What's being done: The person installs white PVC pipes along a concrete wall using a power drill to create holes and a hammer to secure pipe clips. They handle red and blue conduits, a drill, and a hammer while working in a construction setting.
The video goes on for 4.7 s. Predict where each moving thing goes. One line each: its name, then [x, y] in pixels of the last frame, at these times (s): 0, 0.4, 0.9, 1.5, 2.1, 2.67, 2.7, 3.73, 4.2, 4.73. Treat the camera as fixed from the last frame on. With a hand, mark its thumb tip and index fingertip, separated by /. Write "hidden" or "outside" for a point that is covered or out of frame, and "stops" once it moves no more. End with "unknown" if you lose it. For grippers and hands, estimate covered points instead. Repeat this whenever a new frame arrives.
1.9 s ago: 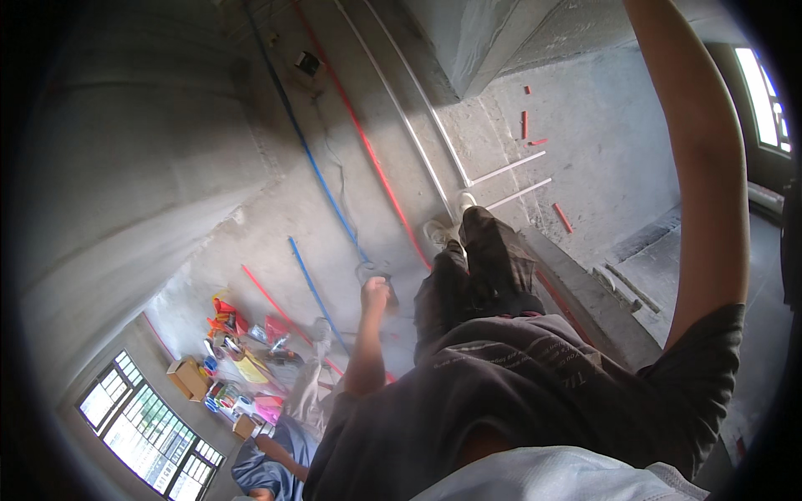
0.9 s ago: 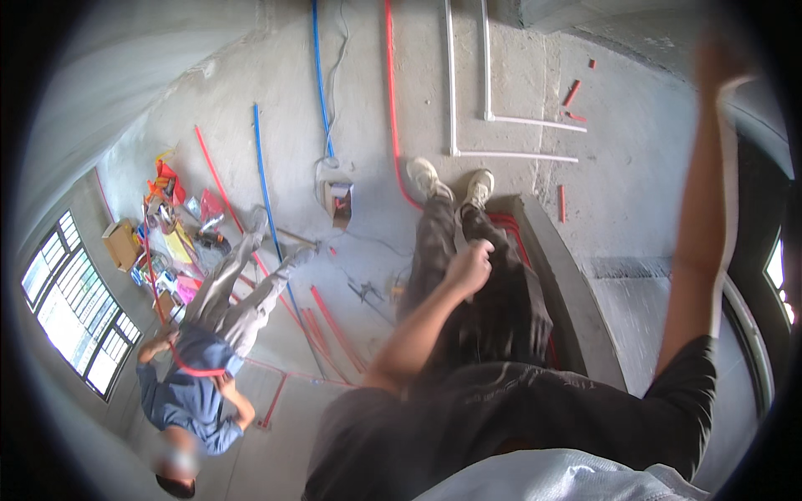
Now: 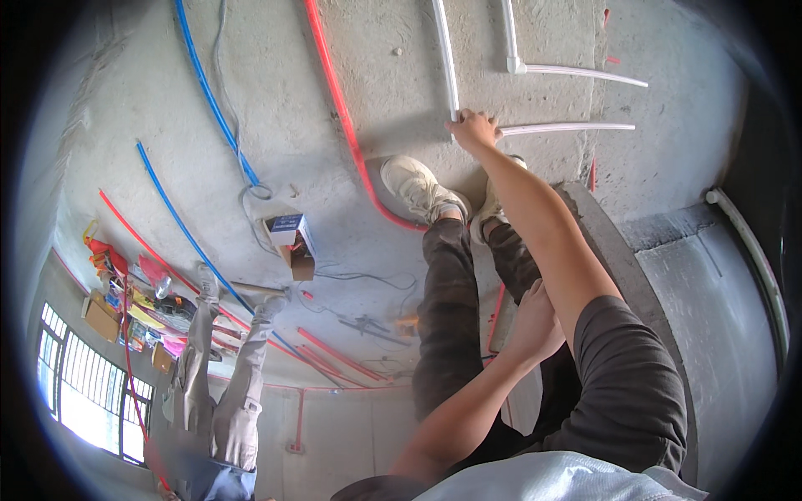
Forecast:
left hand: [578, 306]/[575, 284] [578, 303]/[574, 283] [574, 295]/[573, 279] [367, 400]/[367, 384] [307, 423]/[304, 407] [105, 418]/[100, 389] [92, 430]/[86, 399] unknown
right hand: [448, 125]/[458, 119] [445, 126]/[457, 123] [444, 133]/[468, 118] [654, 307]/[664, 295] [638, 369]/[635, 357] unknown

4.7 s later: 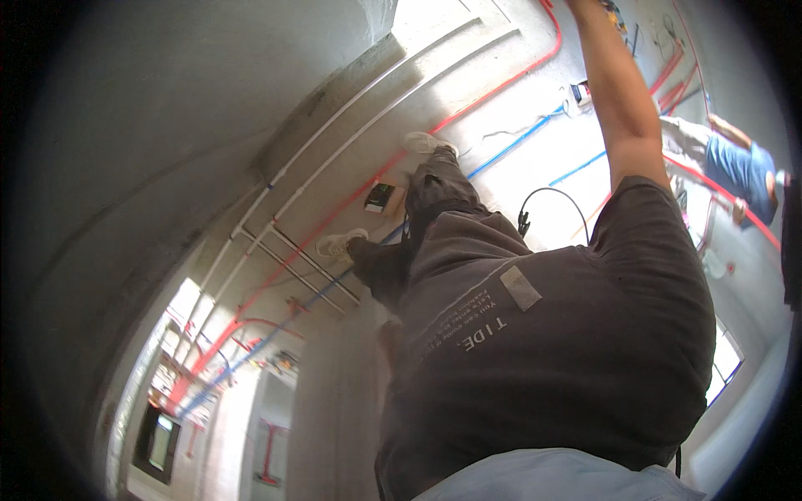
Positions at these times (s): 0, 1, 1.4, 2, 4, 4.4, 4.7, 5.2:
orange and gray corded power drill: [286, 361] [286, 361] [286, 361] [286, 361] [264, 383] [231, 415] [219, 406] [225, 362]
left hand: [396, 329]/[393, 324] [261, 308]/[263, 302] [254, 337]/[260, 337] [366, 355]/[368, 354] [264, 379]/[264, 377] [235, 416]/[232, 410] [236, 419]/[227, 415] [233, 404]/[235, 402]
right hand: outside [403, 278]/[412, 272] [380, 234]/[384, 230] [274, 219]/[277, 213] [234, 370]/[235, 365] [229, 411]/[233, 411] [211, 400]/[213, 399] [220, 365]/[221, 362]

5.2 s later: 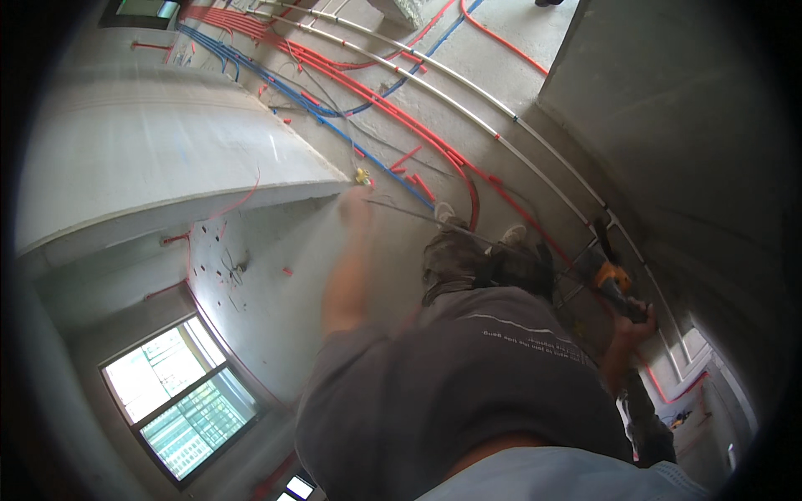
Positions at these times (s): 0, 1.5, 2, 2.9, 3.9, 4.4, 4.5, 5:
orange and gray corded power drill: [610, 281] [533, 352] [591, 379] [688, 394] [653, 338] [637, 343] [640, 343] [646, 333]
left hand: [367, 190]/[369, 192] [501, 500]/[526, 499] outside [704, 417]/[707, 411] [648, 333]/[642, 329] [638, 320]/[631, 318] [642, 319]/[634, 318] [652, 310]/[644, 316]
right hand: [646, 305]/[644, 303] [552, 374]/[559, 373] [612, 388]/[609, 389] [696, 399]/[694, 398] [665, 342]/[665, 341] [665, 344]/[662, 343] [667, 346]/[664, 345] [667, 335]/[665, 334]

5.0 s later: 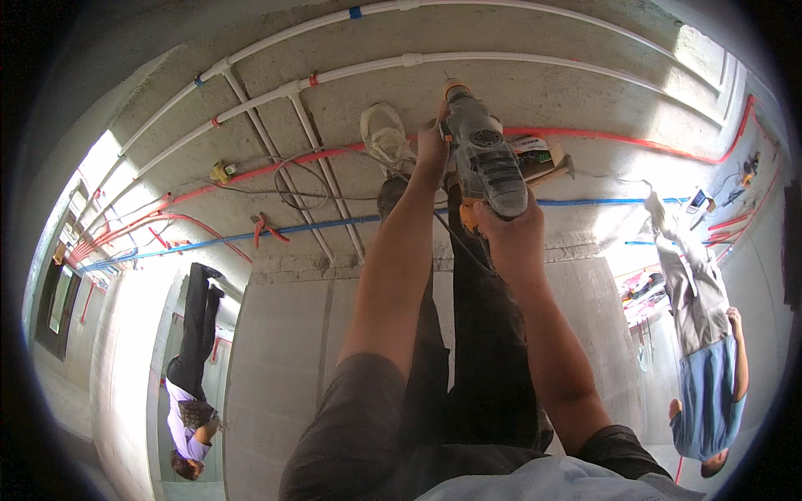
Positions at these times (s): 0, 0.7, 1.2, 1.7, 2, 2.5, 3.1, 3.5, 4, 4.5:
orange and gray corded power drill: [482, 160] [444, 143] [413, 101] [415, 88] [396, 91] [389, 94] [415, 75] [416, 68] [415, 64] [408, 43]
left hand: [443, 105]/[454, 120] [386, 90]/[413, 104] [358, 54]/[393, 73] [359, 43]/[398, 59] [339, 55]/[379, 70] [341, 56]/[385, 69] [367, 34]/[403, 54] [367, 32]/[406, 55] [369, 32]/[404, 52] [367, 27]/[405, 46]
right hand: [478, 202]/[492, 181] [439, 207]/[453, 178] [399, 145]/[406, 136] [386, 124]/[396, 121] [378, 137]/[381, 117] [366, 146]/[372, 126] [384, 104]/[387, 98] [379, 90]/[382, 83] [381, 91]/[385, 89] [359, 56]/[363, 45]

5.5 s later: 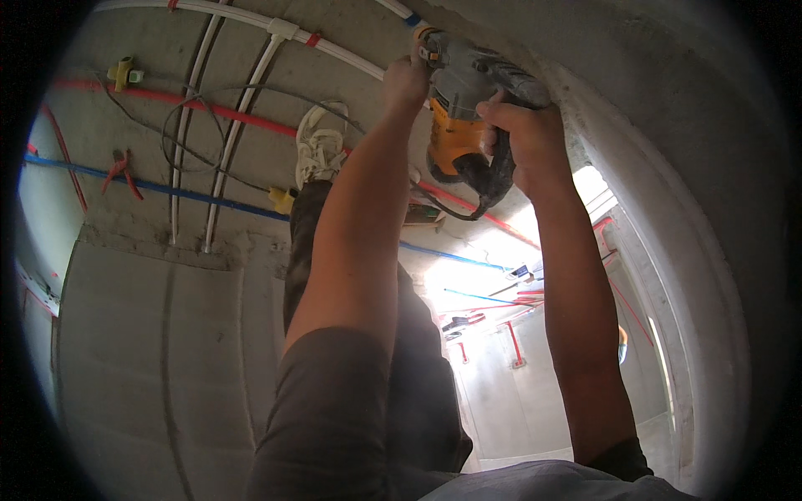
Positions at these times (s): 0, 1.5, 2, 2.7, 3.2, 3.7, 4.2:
orange and gray corded power drill: [470, 103] [445, 237] [488, 207] [482, 225] [467, 211] [463, 205] [460, 199]
left hand: [419, 50]/[419, 72] [406, 176]/[400, 169] [461, 142]/[449, 147] [448, 162]/[435, 166] [441, 152]/[423, 159] [439, 145]/[423, 155] [438, 144]/[428, 152]
right hand: [484, 105]/[492, 109] [464, 289]/[465, 277] [515, 255]/[518, 242] [509, 275]/[512, 261] [490, 254]/[493, 244] [486, 243]/[489, 235] [479, 236]/[481, 226]

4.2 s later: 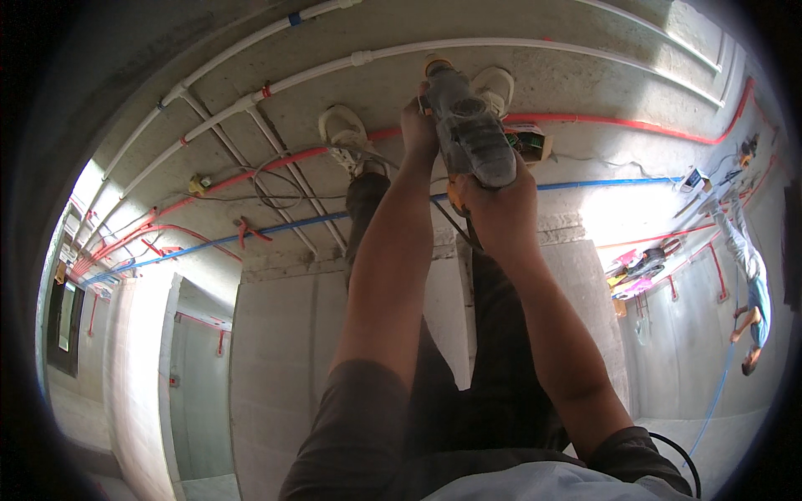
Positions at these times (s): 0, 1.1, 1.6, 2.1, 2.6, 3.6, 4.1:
orange and gray corded power drill: [467, 129] [448, 106] [463, 106] [450, 104] [484, 182] [480, 73] [477, 69]
left hand: [421, 84]/[435, 93] [412, 80]/[431, 89] [424, 80]/[437, 90] [418, 81]/[430, 82] [432, 132]/[434, 123] [424, 32]/[431, 39] [420, 27]/[430, 44]
right hand: [465, 174]/[478, 156] [447, 143]/[457, 127] [452, 142]/[466, 129] [437, 145]/[453, 130] [475, 254]/[491, 230] [481, 120]/[490, 99] [478, 118]/[487, 97]

